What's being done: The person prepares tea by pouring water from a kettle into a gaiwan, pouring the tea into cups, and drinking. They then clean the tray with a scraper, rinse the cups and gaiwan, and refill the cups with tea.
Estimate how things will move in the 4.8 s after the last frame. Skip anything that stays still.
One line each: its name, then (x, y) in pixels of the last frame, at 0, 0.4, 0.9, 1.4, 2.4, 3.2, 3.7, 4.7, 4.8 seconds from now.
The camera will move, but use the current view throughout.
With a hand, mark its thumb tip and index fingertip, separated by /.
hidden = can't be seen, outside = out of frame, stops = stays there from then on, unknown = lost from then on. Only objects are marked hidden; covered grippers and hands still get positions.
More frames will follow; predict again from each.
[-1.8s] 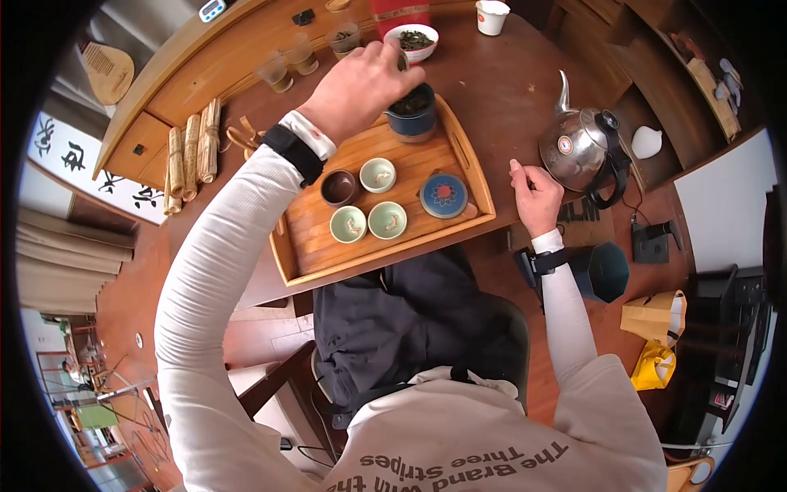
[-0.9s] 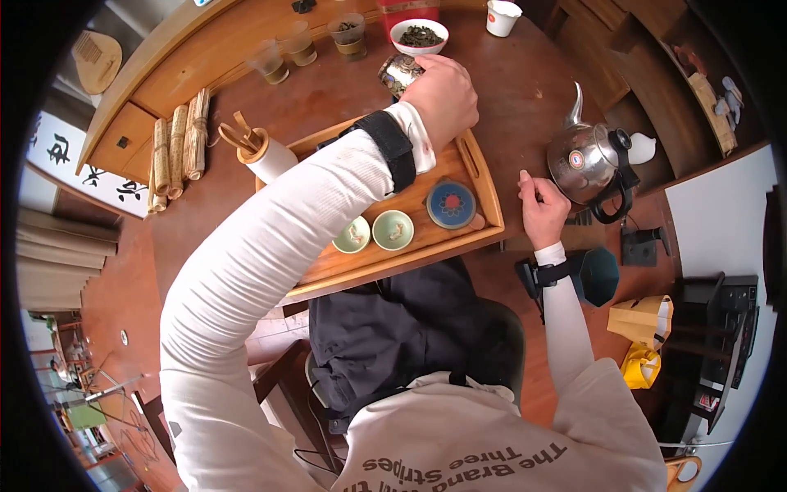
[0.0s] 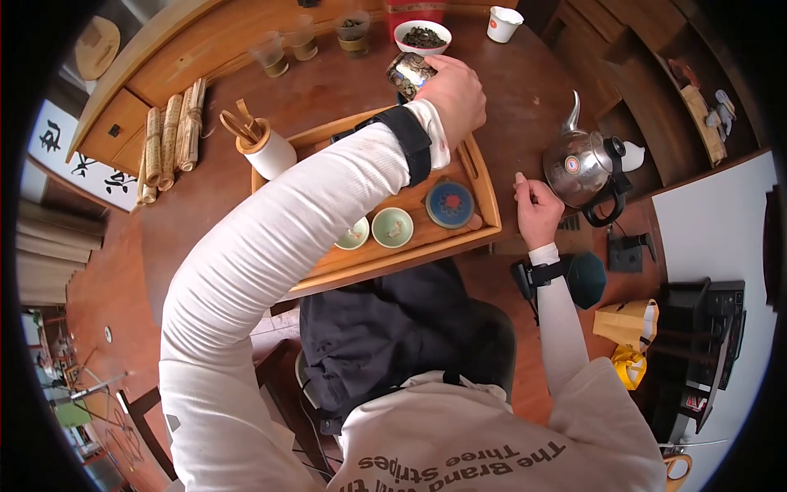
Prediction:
patterned gaiwan with red-knobbed lid: (409, 74) (410, 74) (409, 74) (408, 74) (405, 73) (344, 123) (341, 135) stops
blue teapot lid with red flower: (450, 203) (450, 203) (450, 203) (450, 203) (450, 203) (450, 203) (448, 198) (424, 94) (422, 95)
left hand: (441, 104)/(446, 89) (440, 106)/(444, 90) (440, 104)/(444, 88) (442, 101)/(446, 85) (441, 98)/(444, 87) (361, 137)/(328, 118) (357, 153)/(327, 130) (348, 149)/(328, 132) (343, 141)/(327, 131)
right hand: (518, 176)/(520, 186) (517, 178)/(519, 186) (517, 177)/(519, 186) (518, 178)/(519, 187) (518, 177)/(520, 186) (485, 191)/(493, 184) (446, 207)/(450, 193) (413, 94)/(419, 79) (417, 93)/(424, 77)

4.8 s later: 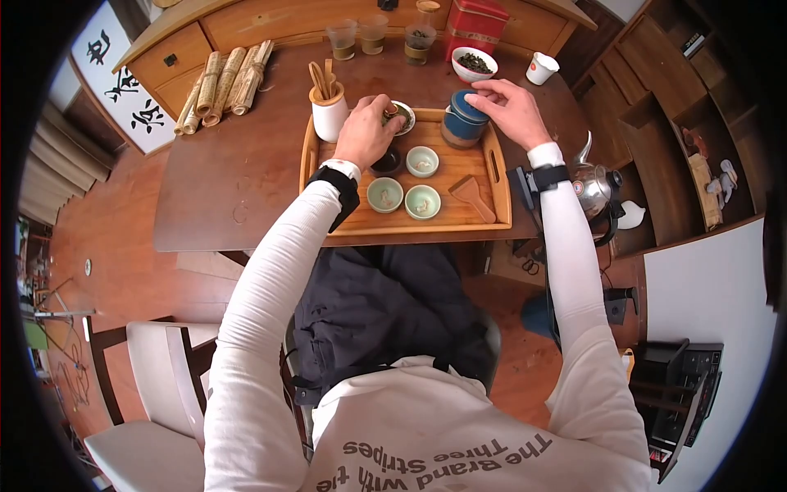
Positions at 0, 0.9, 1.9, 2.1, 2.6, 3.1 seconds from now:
left hand: (400, 121)/(388, 110) (394, 115)/(390, 112) (341, 197)/(341, 195) (343, 196)/(343, 195) (347, 194)/(347, 191) (345, 192)/(343, 189)
right hand: (470, 99)/(477, 89) (621, 213)/(624, 208) (526, 177)/(518, 194) stops

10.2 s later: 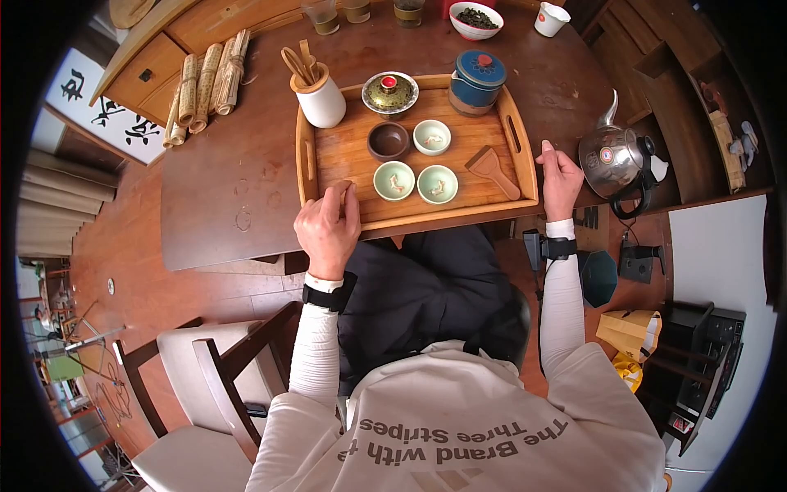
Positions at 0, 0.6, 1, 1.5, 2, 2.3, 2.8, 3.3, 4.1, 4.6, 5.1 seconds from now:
blue ceramic teapot: (476, 87) (476, 87) (476, 87) (474, 88) (473, 84) (469, 84) (458, 105) (458, 104) (468, 102) (473, 154) (470, 160)
blue teapot lid with red flower: (481, 68) (481, 68) (481, 68) (482, 69) (481, 65) (474, 65) (454, 94) (454, 95) (465, 92) (467, 145) (465, 153)
left hand: (351, 188)/(349, 187) (350, 187)/(348, 188) (350, 186)/(346, 191) (347, 187)/(344, 194) (346, 189)/(342, 196) (345, 188)/(338, 204) stops
right hand: (545, 145)/(540, 161) (536, 143)/(532, 152) (463, 125)/(469, 102) (463, 97)/(468, 46) (455, 93)/(462, 45) (448, 87)/(453, 44) (455, 126)/(416, 99) (467, 125)/(414, 108) (451, 126)/(432, 83) (466, 180)/(425, 157) (476, 184)/(420, 173)

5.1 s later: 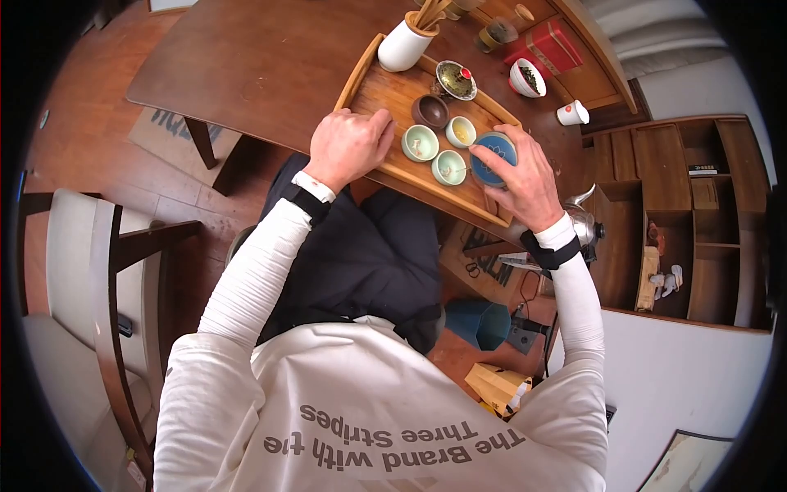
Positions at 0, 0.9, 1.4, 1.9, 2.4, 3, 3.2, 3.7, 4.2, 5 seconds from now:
blue ceramic teapot: (492, 165) (509, 156) (496, 153) (446, 132) (457, 126) (462, 126) (464, 126) (469, 97) (478, 91) (484, 85)
blue teapot lid with red flower: (494, 157) (511, 149) (501, 144) (448, 123) (459, 117) (465, 115) (466, 114) (471, 88) (479, 82) (486, 75)
right hand: (493, 183)/(477, 147) (505, 174)/(493, 140) (482, 164)/(485, 127) (454, 147)/(428, 117) (462, 144)/(434, 111) (461, 141)/(442, 105) (454, 140)/(447, 100) (471, 114)/(451, 78) (482, 106)/(458, 71) (486, 99)/(463, 65)

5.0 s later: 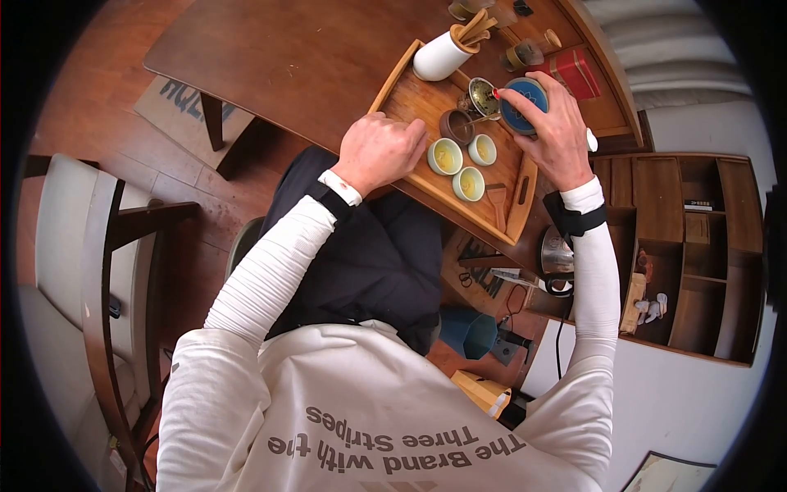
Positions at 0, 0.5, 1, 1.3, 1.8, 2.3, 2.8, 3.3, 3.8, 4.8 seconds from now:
blue ceramic teapot: (520, 112) (513, 114) (510, 116) (507, 120) (473, 153) (485, 149) (474, 152) (482, 149) (471, 154) (543, 148)
blue teapot lid with red flower: (524, 103) (515, 105) (513, 108) (511, 110) (474, 144) (488, 141) (475, 144) (484, 141) (472, 146) (557, 138)
right hand: (518, 124)/(506, 91) (510, 126)/(498, 94) (505, 130)/(497, 97) (503, 135)/(495, 97) (478, 167)/(457, 139) (491, 161)/(469, 136) (480, 163)/(457, 137) (486, 162)/(466, 134) (477, 163)/(455, 142) (534, 141)/(559, 121)

